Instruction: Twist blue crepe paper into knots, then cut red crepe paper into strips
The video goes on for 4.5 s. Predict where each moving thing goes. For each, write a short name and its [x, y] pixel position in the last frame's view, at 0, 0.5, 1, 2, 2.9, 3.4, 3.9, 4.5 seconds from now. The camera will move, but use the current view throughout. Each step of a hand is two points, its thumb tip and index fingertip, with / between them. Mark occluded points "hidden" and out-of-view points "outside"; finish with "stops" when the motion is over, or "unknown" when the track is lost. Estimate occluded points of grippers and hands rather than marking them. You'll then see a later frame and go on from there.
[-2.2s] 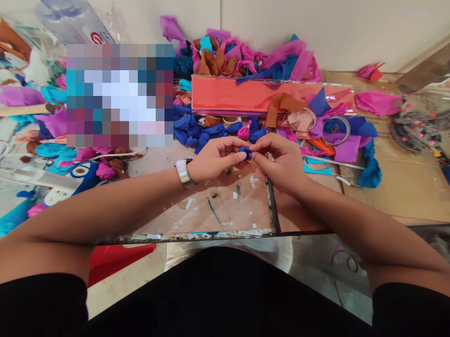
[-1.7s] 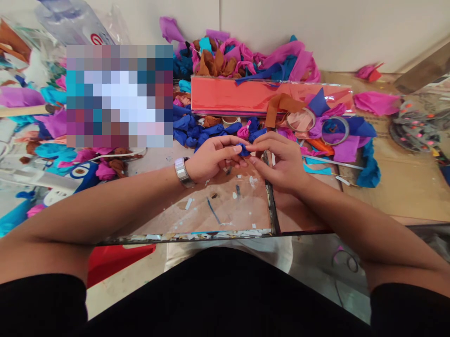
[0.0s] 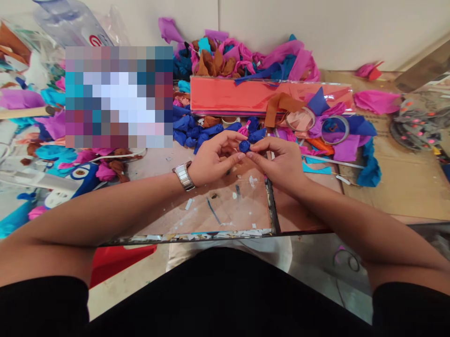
blue crepe paper knot: [244, 147] [248, 147] [249, 153] stops
left hand: [247, 159]/[246, 142] [251, 156]/[247, 152] [251, 159]/[243, 162] [244, 161]/[242, 165] [241, 161]/[240, 167] [243, 158]/[243, 161] [243, 159]/[242, 165] [243, 160]/[241, 165]
right hand: [247, 153]/[249, 153] [243, 158]/[252, 158] [241, 166]/[243, 148] [243, 166]/[247, 151] stops

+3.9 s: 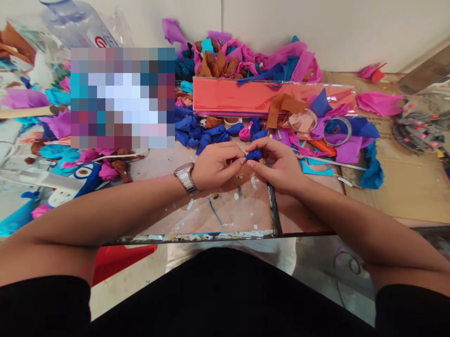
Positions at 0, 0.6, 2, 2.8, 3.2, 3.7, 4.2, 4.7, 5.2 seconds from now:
blue crepe paper knot: [255, 155] [254, 156] [254, 155] [254, 155] [254, 151] [255, 153] [254, 155] [256, 153] [260, 142]
left hand: [245, 160]/[244, 165] [246, 160]/[243, 166] [245, 162]/[243, 166] [245, 160]/[243, 165] [246, 158]/[243, 163] [245, 155]/[243, 162] [247, 157]/[244, 158] [247, 157]/[245, 158] [248, 168]/[238, 176]
right hand: [247, 166]/[247, 152] [246, 163]/[248, 153] [248, 162]/[246, 152] [247, 163]/[245, 151] [248, 159]/[247, 148] [248, 162]/[247, 151] [247, 166]/[247, 147] [248, 163]/[247, 150] [251, 151]/[255, 139]

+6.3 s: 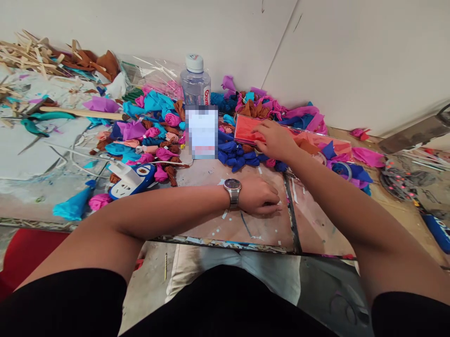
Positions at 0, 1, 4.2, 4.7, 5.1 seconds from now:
plastic-wrapped pack of red crepe paper: [292, 140] [293, 102] [282, 182] [267, 195] [268, 203]
left hand: [281, 211]/[267, 208] [282, 175]/[280, 181] [284, 182]/[283, 188] [298, 183]/[293, 184] [295, 190]/[282, 178]
right hand: [255, 144]/[250, 134] [291, 114]/[291, 94] [363, 135]/[344, 139] [325, 151]/[328, 149] [369, 143]/[341, 141]

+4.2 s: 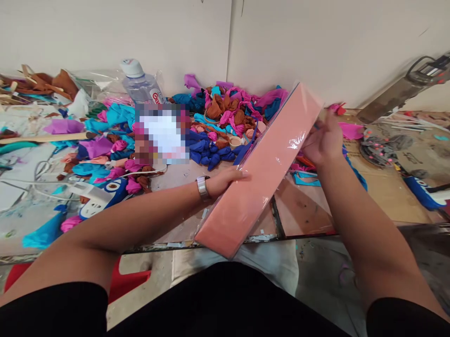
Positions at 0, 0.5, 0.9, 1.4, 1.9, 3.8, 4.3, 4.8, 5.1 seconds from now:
plastic-wrapped pack of red crepe paper: [262, 170] [249, 186] [251, 193] [242, 199] [238, 201] [254, 137] [225, 154] [220, 169] [228, 163]
left hand: [251, 171]/[257, 177] [255, 171]/[262, 171] [262, 178]/[252, 167] [259, 170]/[261, 154] [258, 174]/[265, 161] [196, 150]/[186, 140] unknown
right hand: [325, 110]/[311, 117] [292, 133]/[297, 130] [328, 117]/[306, 120] [297, 135]/[307, 133] [285, 145]/[293, 131] [309, 130]/[339, 108] [301, 134]/[324, 107] [286, 153]/[289, 140] [293, 145]/[292, 144]

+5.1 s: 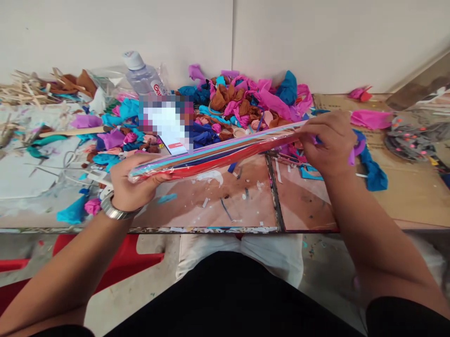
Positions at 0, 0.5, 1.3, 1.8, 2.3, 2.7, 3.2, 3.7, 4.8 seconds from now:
plastic-wrapped pack of red crepe paper: [225, 153] [226, 153] [221, 144] [177, 151] [198, 155] [213, 163] [220, 190] [214, 189] [226, 189]
small dark metal scissors: hidden hidden hidden hidden hidden hidden [275, 162] [275, 162] [324, 141]
left hand: [171, 175]/[163, 161] [181, 178]/[171, 159] [135, 140]/[158, 138] unknown
right hand: [297, 134]/[296, 133] [293, 134]/[293, 123] [290, 137]/[310, 102] [294, 139]/[286, 137] [291, 145]/[283, 141] [297, 159]/[286, 148] [307, 195]/[287, 188] [279, 165]/[277, 162] [322, 152]/[300, 150]

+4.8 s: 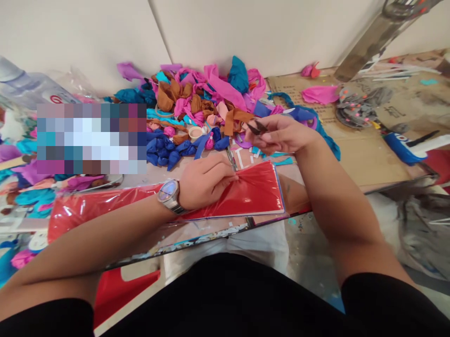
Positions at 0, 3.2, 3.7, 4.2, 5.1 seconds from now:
plastic-wrapped pack of red crepe paper: [172, 203] hidden [171, 177] stops
small dark metal scissors: [260, 130] [230, 151] [248, 137] [247, 140] hidden
right hand: [264, 141]/[248, 142] [240, 144]/[227, 159] [261, 129]/[239, 145] [231, 151]/[235, 143] unknown

